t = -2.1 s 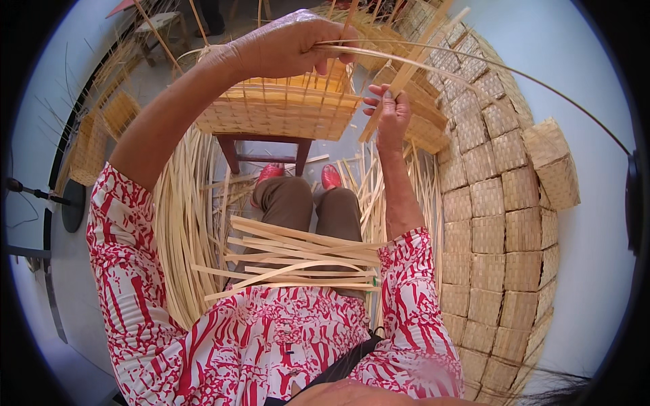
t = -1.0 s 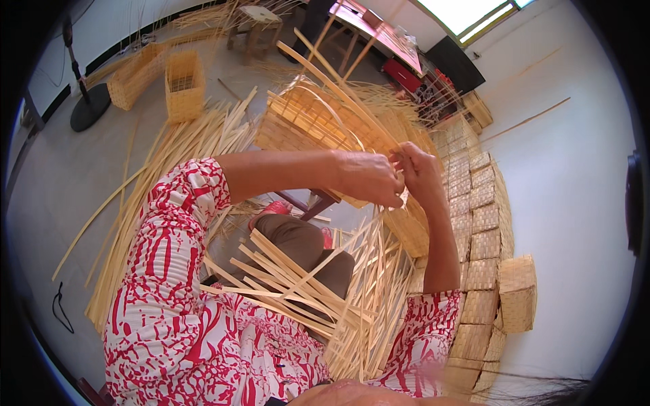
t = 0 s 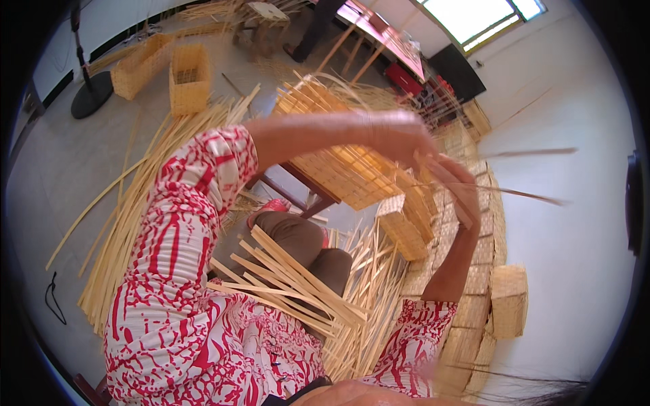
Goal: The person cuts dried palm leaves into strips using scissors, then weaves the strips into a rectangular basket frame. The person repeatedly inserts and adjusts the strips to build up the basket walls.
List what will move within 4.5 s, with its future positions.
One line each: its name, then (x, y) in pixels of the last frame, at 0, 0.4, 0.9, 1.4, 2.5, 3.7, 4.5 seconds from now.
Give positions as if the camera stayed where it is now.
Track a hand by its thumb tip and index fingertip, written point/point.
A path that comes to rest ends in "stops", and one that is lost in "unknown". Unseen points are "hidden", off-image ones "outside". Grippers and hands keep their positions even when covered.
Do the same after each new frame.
unfinished woven basket with upright stakes: (340, 152) (340, 152) (340, 152) (334, 157) (337, 159) (350, 175) (349, 168)
flat palm leaf strip: (350, 110) (353, 131) (349, 133) (352, 137) (347, 143) (359, 160) (359, 150)
left hand: (417, 170)/(428, 160) outside (281, 81)/(294, 68) (284, 79)/(290, 77) (282, 77)/(288, 69) (348, 134)/(344, 133) (349, 130)/(348, 133)
right hand: (444, 172)/(440, 158) (427, 192)/(425, 183) (427, 190)/(421, 183) (424, 196)/(419, 193) (418, 199)/(413, 194) (413, 201)/(408, 198) (412, 196)/(411, 191)

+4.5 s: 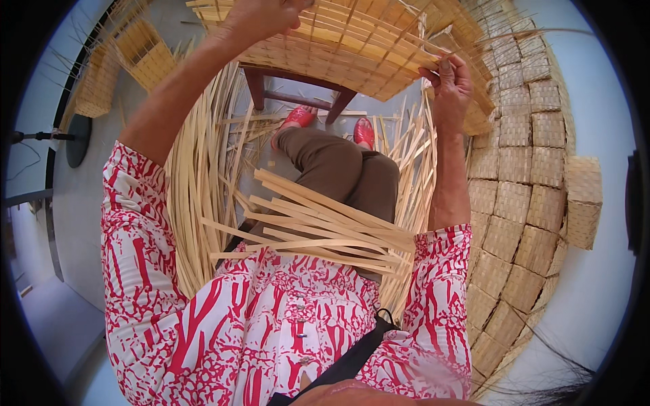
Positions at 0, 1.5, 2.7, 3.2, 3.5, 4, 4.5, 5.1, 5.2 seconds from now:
unfinished woven basket with upright stakes: (335, 46) (343, 43) (329, 35) (329, 35) (329, 35) (331, 39) (333, 43) (332, 34) (342, 34)
flat palm leaf strip: (340, 18) (354, 16) (337, 7) (336, 6) (335, 7) (337, 11) (342, 13) (344, 12) (352, 15)
left hand: outside/(310, 4) outside outside outside outside outside outside outside outside
right hand: (445, 61)/(441, 54) (472, 86)/(466, 81) (479, 85)/(472, 79) (483, 87)/(477, 83) (486, 89)/(479, 84) (488, 91)/(481, 86) (490, 93)/(484, 88) (482, 89)/(477, 83) (481, 86)/(476, 79)

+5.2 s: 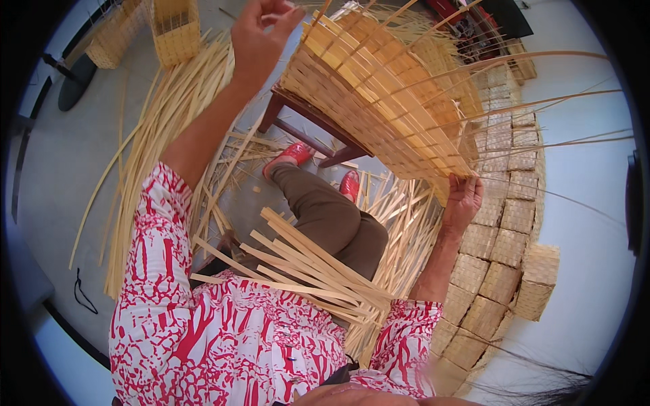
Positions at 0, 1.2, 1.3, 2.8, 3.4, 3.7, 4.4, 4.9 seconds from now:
unfinished woven basket with upright stakes: (378, 101) (392, 131) (389, 130) (380, 114) stops
flat palm leaf strip: (394, 89) (407, 120) (405, 118) (396, 98) stops
bundle of short palm leaf strips: (305, 266) (305, 266) (305, 266) (304, 264) (303, 278) (295, 293) (280, 313) (279, 315)
left hand: (313, 22)/(306, 5) (374, 76)/(378, 73) (371, 75)/(372, 74) (277, 218)/(270, 214) (294, 292)/(327, 271) (290, 301)/(325, 285) (288, 318)/(312, 301) (295, 317)/(314, 303)
right hand: (475, 181)/(473, 174) (463, 173)/(463, 164) (461, 169)/(459, 162) (361, 287)/(361, 287) (382, 289)/(377, 287) (345, 286)/(340, 284) (333, 270)/(336, 264) (322, 267)/(322, 267)

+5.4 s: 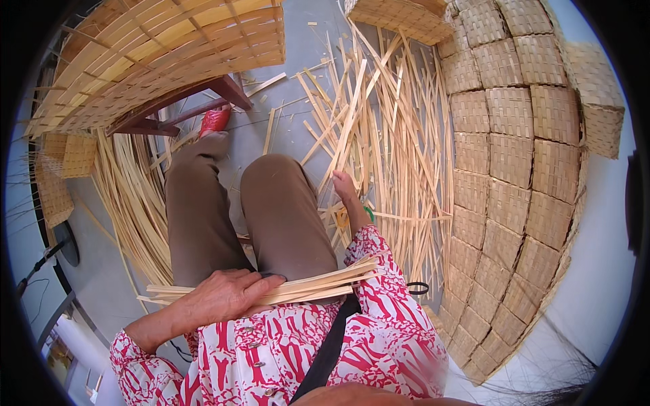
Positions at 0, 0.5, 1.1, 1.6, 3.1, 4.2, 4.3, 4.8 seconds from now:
bundle of short palm leaf strips: (284, 290) (284, 265) (285, 245) (256, 248) stops
long palm leaf strip: (350, 117) (437, 89) (559, 119) (601, 138) (392, 180) (235, 177) (232, 177) (310, 142)
left hand: (267, 309)/(277, 281) (270, 293)/(278, 264) (270, 278)/(285, 238) (141, 156)/(136, 138) (285, 135)/(278, 125) (220, 187)/(221, 190) (220, 187)/(221, 190) (161, 129)/(172, 134)
right hand: (334, 176)/(332, 173) (431, 123)/(441, 108) (599, 114)/(603, 108) (561, 141)/(565, 120) (467, 243)/(462, 233) (238, 165)/(235, 167) (238, 164)/(235, 167) (338, 126)/(324, 118)

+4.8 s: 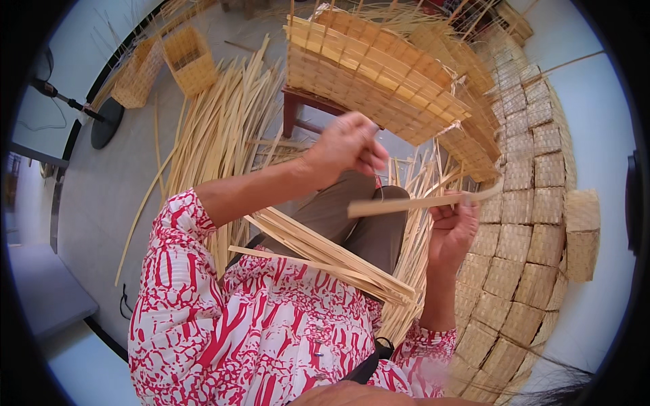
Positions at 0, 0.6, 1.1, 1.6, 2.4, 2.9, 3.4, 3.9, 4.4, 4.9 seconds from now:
long palm leaf strip: (447, 200) (468, 202) (457, 238) (407, 124) (406, 96) (397, 59) (375, 52) (383, 49) (385, 49) (393, 95)
left hand: (375, 126)/(375, 135) (414, 137)/(419, 128) (452, 182)/(450, 181) (298, 75)/(295, 80) (285, 48)/(274, 56) (260, 26)/(260, 30) (258, 19)/(254, 20) (262, 4)/(260, 4) (264, 7)/(259, 8) (269, 64)/(270, 68)
right hand: (468, 198)/(461, 192) (478, 200)/(467, 195) (466, 278)/(458, 273) (485, 202)/(481, 205) (499, 154)/(480, 142) (483, 115)/(475, 111) (486, 121)/(480, 119) (489, 125)/(484, 123) (489, 128)/(485, 125) (510, 179)/(519, 164)

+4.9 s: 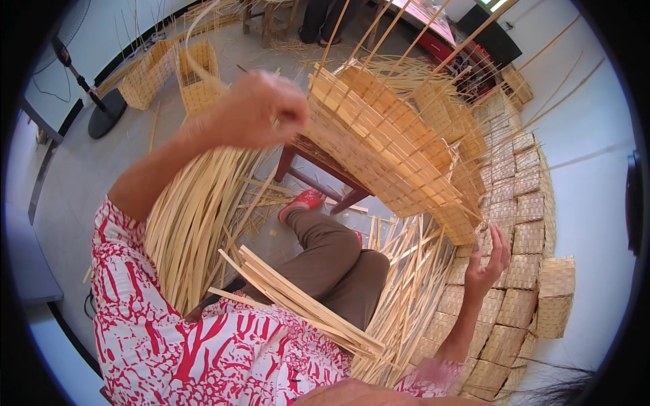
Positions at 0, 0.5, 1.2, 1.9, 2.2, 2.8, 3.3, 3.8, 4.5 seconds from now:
long palm leaf strip: (391, 167) (363, 237) (366, 265) (397, 238) (381, 230) (387, 189) (479, 243) (518, 200) (522, 209)
palm leaf strip offcut: hidden (176, 151) (266, 169) (267, 174) stops
left hand: (293, 119)/(293, 123) (355, 230)/(348, 229) (325, 259)/(332, 263) (383, 237)/(400, 222) (369, 207)/(372, 201) (346, 95)/(347, 93) (379, 6)/(365, 10) (387, 23)/(382, 10) (419, 102)/(438, 80)
right hand: (483, 243)/(492, 230) (366, 258)/(372, 228) (369, 268)/(365, 260) (393, 241)/(391, 237) (386, 241)/(379, 235) (419, 285)/(417, 279) (471, 241)/(469, 235) (453, 187)/(452, 182) (447, 192)/(447, 188)

